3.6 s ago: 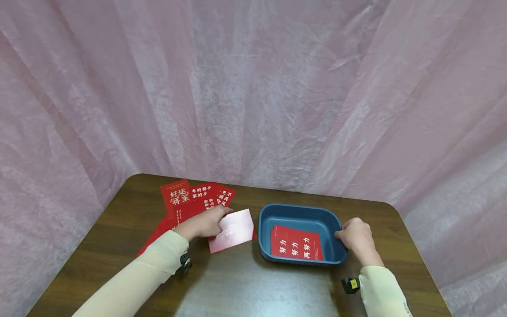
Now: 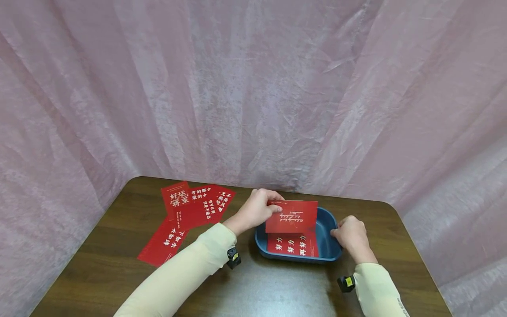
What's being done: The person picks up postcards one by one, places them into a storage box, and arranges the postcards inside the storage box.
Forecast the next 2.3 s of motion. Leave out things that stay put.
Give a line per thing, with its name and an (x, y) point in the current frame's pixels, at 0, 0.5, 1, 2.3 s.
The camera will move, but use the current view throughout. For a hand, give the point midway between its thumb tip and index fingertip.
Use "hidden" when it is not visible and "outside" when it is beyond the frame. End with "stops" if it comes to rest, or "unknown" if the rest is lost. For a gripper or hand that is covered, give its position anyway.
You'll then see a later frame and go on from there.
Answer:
red postcard with cursive script: (292, 217) (298, 227) (296, 239) (293, 242)
left hand: (281, 204) (289, 214) (288, 224) (282, 225)

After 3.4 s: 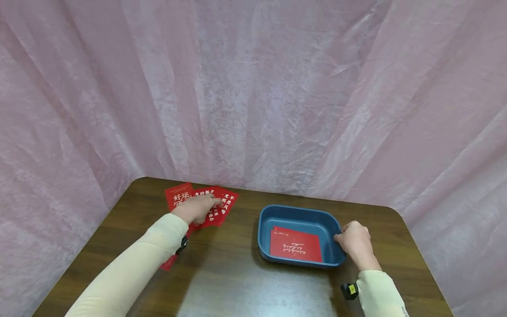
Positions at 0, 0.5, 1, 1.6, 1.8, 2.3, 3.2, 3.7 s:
red postcard reading 你可以哭但是不能怂: (201, 218) (204, 221) (207, 227) (206, 228) (205, 228) (204, 230) (234, 205) (252, 185)
left hand: (210, 213) (211, 217) (215, 217) (214, 220) (215, 220) (215, 217) (230, 186) (236, 171)

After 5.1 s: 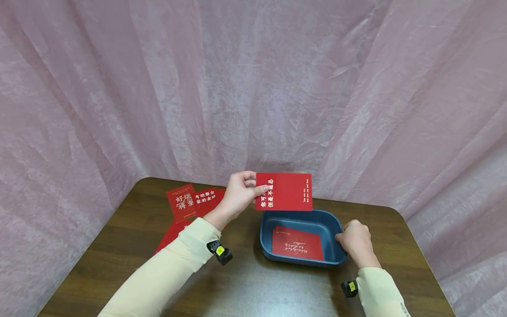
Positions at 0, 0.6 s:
red postcard reading 你可以哭但是不能怂: (284, 192) (296, 204)
left hand: (264, 183) (276, 194)

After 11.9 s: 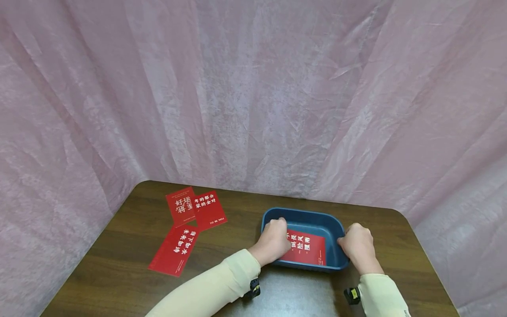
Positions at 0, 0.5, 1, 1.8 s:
left hand: (286, 236) (283, 240) (283, 237) (224, 191)

